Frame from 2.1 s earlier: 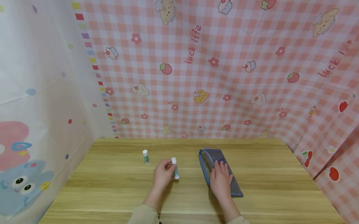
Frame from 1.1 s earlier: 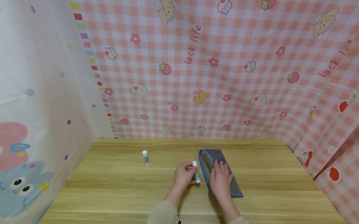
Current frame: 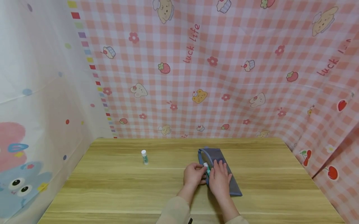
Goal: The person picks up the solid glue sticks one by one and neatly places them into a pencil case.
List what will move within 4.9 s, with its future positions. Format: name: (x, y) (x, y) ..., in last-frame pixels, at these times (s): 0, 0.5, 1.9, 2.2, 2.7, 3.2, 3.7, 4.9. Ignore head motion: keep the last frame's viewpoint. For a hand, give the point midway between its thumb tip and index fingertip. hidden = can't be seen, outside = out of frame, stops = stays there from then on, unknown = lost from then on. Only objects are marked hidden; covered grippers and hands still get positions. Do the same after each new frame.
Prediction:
left hand: (203, 165) (201, 165) (183, 160) (177, 159) (165, 158) (152, 154) (144, 152) (145, 152)

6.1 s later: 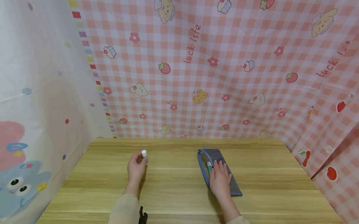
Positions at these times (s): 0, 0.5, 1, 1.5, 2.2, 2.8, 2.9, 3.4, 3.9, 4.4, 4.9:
green and white glue stick: (145, 157) (149, 158) (156, 160) (169, 162) (187, 167) (199, 169) (200, 169) (205, 171) (207, 171) (208, 170) hidden
left hand: (146, 154) (149, 154) (156, 154) (168, 155) (186, 160) (197, 163) (198, 163) (202, 165) (203, 167) (204, 166) (198, 165)

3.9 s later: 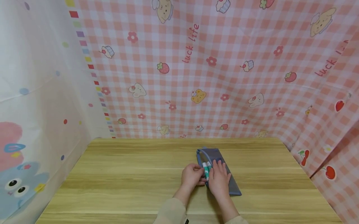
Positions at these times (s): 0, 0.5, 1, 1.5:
left hand: (202, 167) (203, 165) (197, 165) (188, 169)

